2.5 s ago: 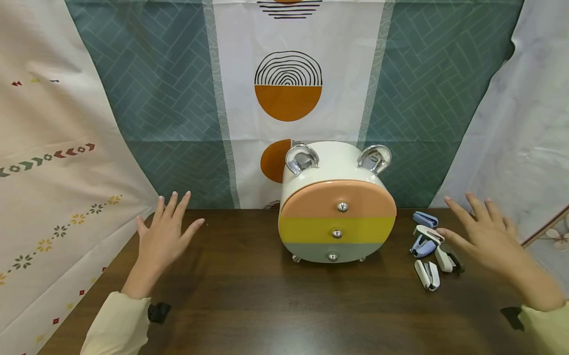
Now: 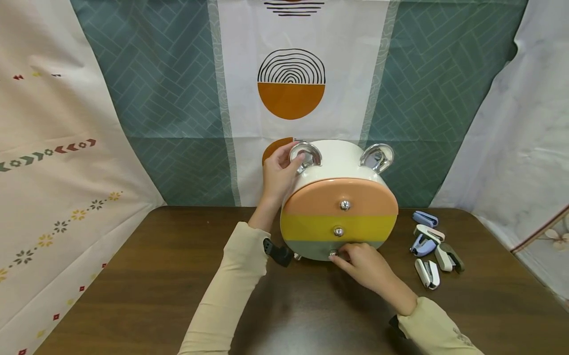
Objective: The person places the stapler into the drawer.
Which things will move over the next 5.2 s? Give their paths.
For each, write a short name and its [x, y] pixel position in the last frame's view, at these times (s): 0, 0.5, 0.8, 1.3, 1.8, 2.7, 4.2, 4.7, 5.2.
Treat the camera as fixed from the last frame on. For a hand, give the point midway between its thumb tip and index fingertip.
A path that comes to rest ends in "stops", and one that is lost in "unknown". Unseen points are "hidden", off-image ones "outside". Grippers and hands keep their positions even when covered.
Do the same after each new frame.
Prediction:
green drawer with silver knob: [333, 250] [333, 250] [333, 251] [334, 253] [338, 265] [344, 288] stops
right hand: [334, 262] [334, 263] [334, 261] [336, 261] [341, 278] [347, 309] [407, 298] [426, 278] [428, 281]

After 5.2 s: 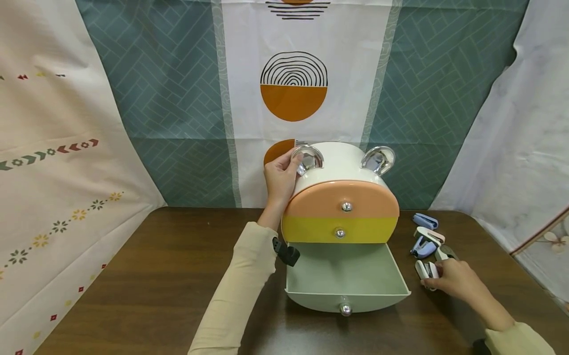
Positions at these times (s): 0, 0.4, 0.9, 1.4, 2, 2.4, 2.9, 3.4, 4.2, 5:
white mini stapler: [427, 274] [428, 274] [431, 267] [422, 259] [369, 273] [349, 281] [341, 283] stops
right hand: [429, 283] [433, 282] [435, 269] [430, 264] [371, 272] [350, 280] [343, 288] [344, 287] [403, 249] [446, 252]

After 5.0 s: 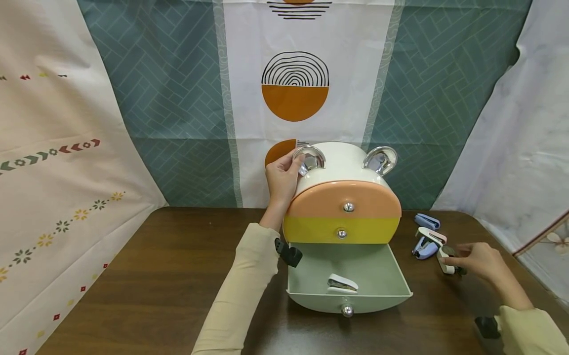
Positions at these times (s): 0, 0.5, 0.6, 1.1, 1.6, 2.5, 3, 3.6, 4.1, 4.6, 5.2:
olive and cream mini stapler: [449, 260] [448, 259] [447, 259] [446, 259] [438, 253] [379, 279] [356, 282] stops
right hand: [448, 253] [450, 268] [450, 268] [450, 258] [444, 255] [377, 277] [356, 283] [353, 289] [379, 263] [419, 228] [423, 245]

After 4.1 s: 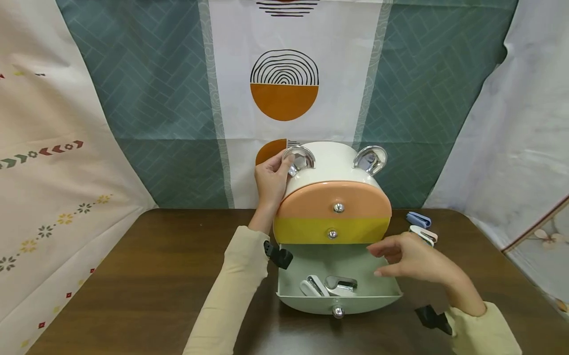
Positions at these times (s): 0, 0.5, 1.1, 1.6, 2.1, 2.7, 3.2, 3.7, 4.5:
light blue mini stapler: [414, 248] [414, 248] [414, 248] [413, 248] [416, 248] [421, 246] [407, 255] [380, 270] [355, 282]
right hand: [370, 263] [409, 227] [413, 243] [411, 246] [420, 251] [425, 247] [408, 254] [378, 270] [356, 284]

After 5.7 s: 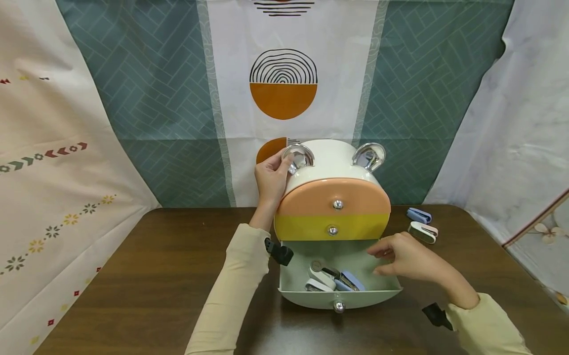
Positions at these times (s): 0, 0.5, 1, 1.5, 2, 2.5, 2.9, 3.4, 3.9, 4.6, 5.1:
pink and white mini stapler: [423, 232] [423, 231] [422, 230] [422, 231] [422, 232] [425, 234] [428, 241] [423, 248] [391, 260] [360, 264] [349, 267]
right hand: [368, 265] [396, 244] [420, 228] [425, 230] [428, 233] [430, 234] [434, 240] [430, 247] [395, 261] [360, 264] [353, 269]

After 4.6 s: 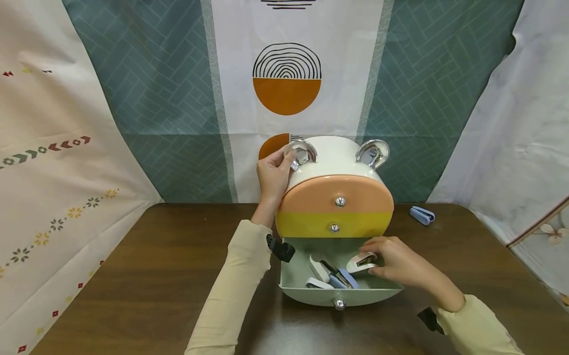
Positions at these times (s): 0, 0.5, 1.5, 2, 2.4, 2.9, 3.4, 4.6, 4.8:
pink and white mini stapler: [362, 262] [351, 266] stops
light blue mini stapler: [422, 215] [422, 215] [422, 215] [422, 215] [423, 215] [422, 215] [422, 215] [422, 229] [425, 236]
right hand: [362, 262] [354, 268] [379, 253] [412, 227] [419, 213] [422, 216] [422, 223] [425, 228] [428, 235]

